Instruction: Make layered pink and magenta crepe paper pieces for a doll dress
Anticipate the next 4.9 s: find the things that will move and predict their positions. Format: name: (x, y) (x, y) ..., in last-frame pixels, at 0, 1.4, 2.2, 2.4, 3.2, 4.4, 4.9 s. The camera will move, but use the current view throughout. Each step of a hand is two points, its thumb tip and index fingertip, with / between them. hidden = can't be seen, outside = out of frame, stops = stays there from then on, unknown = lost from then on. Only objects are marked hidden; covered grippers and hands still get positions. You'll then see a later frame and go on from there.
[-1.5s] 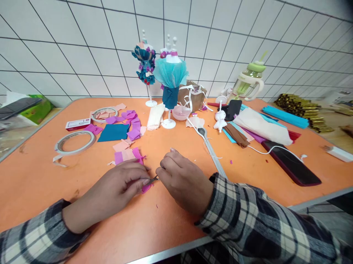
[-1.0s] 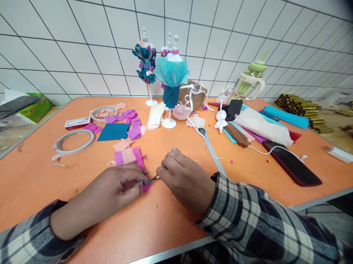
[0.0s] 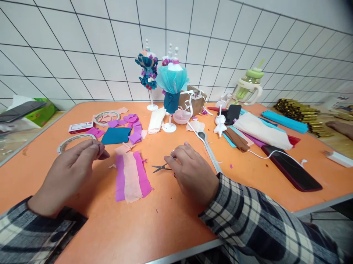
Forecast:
small metal scissors: (163, 167) (150, 183) (154, 178) (165, 164) (132, 171) (175, 163) (164, 174)
pink and magenta striped crepe paper: (132, 177) (132, 177) (132, 177) (132, 177) (132, 177) (129, 183) (111, 192)
left hand: (100, 146)/(106, 156) (140, 184)/(146, 190) (129, 171)/(132, 176) (107, 149)/(110, 147) (125, 162)/(126, 172) (140, 163)/(128, 165) (127, 182)/(133, 184)
right hand: (175, 166)/(167, 163) (156, 184)/(154, 180) (168, 172)/(160, 174) (167, 176)/(163, 165) (151, 172)/(147, 166) (189, 180)/(167, 174) (171, 186)/(161, 182)

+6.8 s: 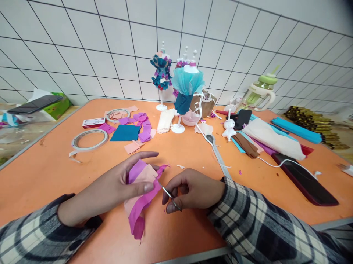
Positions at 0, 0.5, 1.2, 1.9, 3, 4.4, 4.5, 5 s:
left hand: (155, 181)/(154, 158) (155, 180)/(153, 190) (155, 180)/(149, 189) (157, 178)/(147, 190) (157, 181)/(146, 192) (153, 181)/(154, 187) (153, 181)/(152, 190) (154, 182)/(147, 193)

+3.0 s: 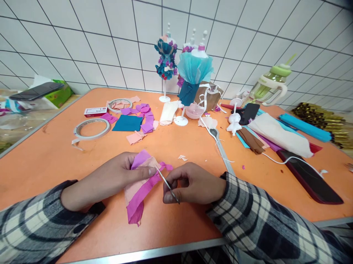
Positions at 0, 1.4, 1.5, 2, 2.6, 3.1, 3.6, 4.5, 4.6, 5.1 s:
left hand: (159, 171)/(148, 181) (155, 171)/(156, 177) (155, 171)/(154, 179) (156, 172)/(149, 183) (156, 172)/(148, 181) (159, 173)/(148, 186) (156, 168)/(150, 183) (159, 169)/(149, 185) stops

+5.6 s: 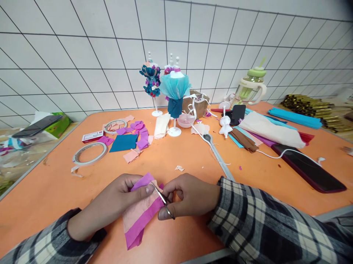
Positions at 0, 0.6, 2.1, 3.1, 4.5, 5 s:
left hand: (157, 189)/(155, 204) (159, 192)/(159, 206) (155, 184)/(156, 197) (154, 183)/(158, 191) (154, 183)/(155, 194) (154, 182)/(153, 195)

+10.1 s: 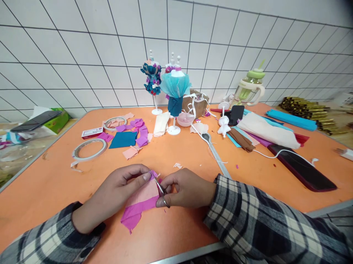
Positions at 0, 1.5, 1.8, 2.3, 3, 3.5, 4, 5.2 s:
left hand: (153, 175)/(151, 183) (155, 177)/(150, 187) (155, 177)/(151, 188) (155, 179)/(152, 190) (155, 181)/(152, 192) stops
right hand: (152, 213)/(163, 205) (150, 216)/(165, 207) (151, 217)/(165, 208) (151, 218)/(165, 209) (153, 219)/(164, 210) stops

